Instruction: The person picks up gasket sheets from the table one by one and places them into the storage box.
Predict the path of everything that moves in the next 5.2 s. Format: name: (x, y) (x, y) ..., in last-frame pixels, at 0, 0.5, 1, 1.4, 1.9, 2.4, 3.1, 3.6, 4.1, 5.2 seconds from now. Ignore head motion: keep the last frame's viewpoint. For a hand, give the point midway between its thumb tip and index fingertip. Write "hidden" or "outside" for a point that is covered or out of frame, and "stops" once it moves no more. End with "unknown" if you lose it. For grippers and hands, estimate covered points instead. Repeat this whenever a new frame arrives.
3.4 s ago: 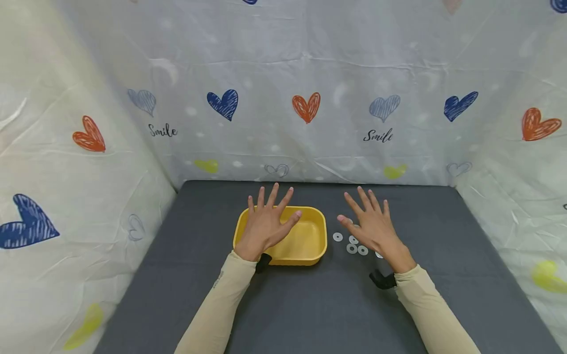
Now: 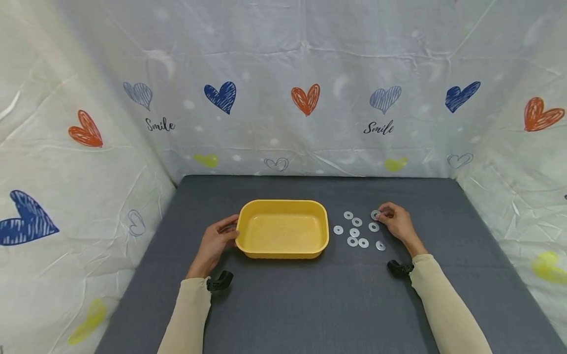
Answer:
metal washer gasket: (376, 214) (370, 210) (347, 208) (326, 208) (304, 207) (281, 208) (263, 217) (262, 224) stops
right hand: (359, 212) (352, 206) (331, 205) (310, 205) (288, 202) (267, 205) (250, 213) (250, 217) (255, 211) (313, 208)

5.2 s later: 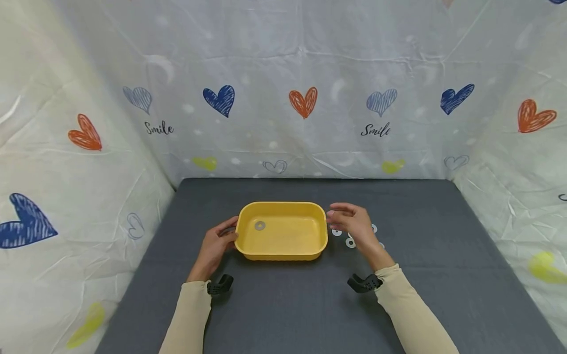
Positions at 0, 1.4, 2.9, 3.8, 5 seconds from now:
metal washer gasket: (382, 246) (382, 246) (379, 249) (361, 246) (323, 226)
right hand: (312, 209) (358, 235) (360, 246) (343, 243) (306, 222)

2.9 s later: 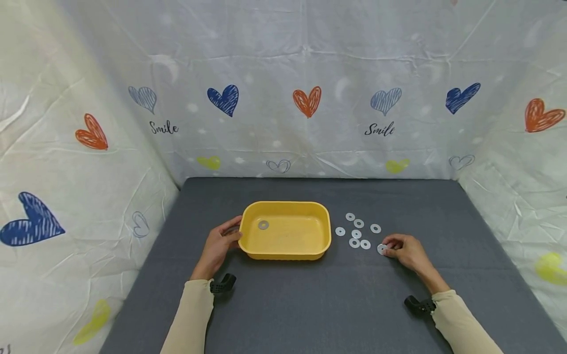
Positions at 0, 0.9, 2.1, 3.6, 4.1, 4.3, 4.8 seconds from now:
metal washer gasket: (383, 249) (364, 245) (327, 225) (275, 213) (275, 221) stops
right hand: (363, 246) (346, 243) (310, 221) (261, 210) (262, 215) stops

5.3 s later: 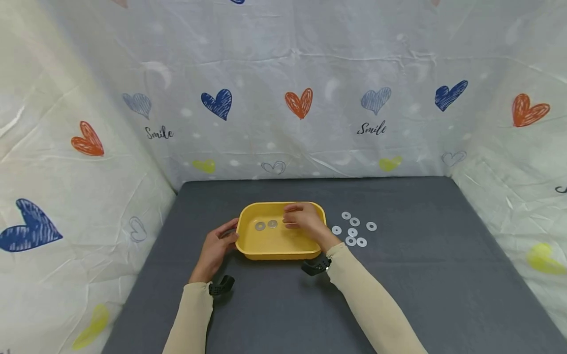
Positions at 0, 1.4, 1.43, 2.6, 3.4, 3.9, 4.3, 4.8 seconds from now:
right hand: (268, 213) (328, 215) (329, 215) (352, 220) (355, 222) stops

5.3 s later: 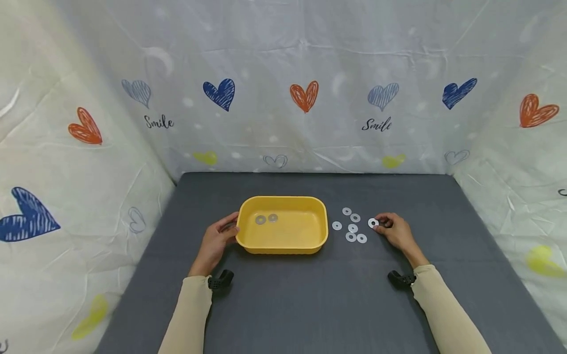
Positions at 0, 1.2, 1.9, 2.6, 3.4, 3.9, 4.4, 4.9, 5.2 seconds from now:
metal washer gasket: (373, 223) (375, 218) (355, 215) (326, 206) (294, 204) (286, 208) (283, 213) (284, 216) (284, 217)
right hand: (355, 222) (358, 215) (338, 212) (309, 203) (281, 201) (273, 205) (270, 209) stops

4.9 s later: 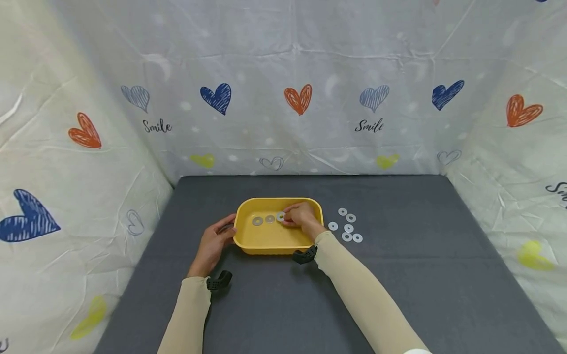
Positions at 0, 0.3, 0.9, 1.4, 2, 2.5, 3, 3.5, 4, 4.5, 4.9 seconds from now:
right hand: (267, 213) (268, 213) (271, 206) (283, 209) (311, 217) (333, 221) (341, 220) (335, 213) (334, 216) stops

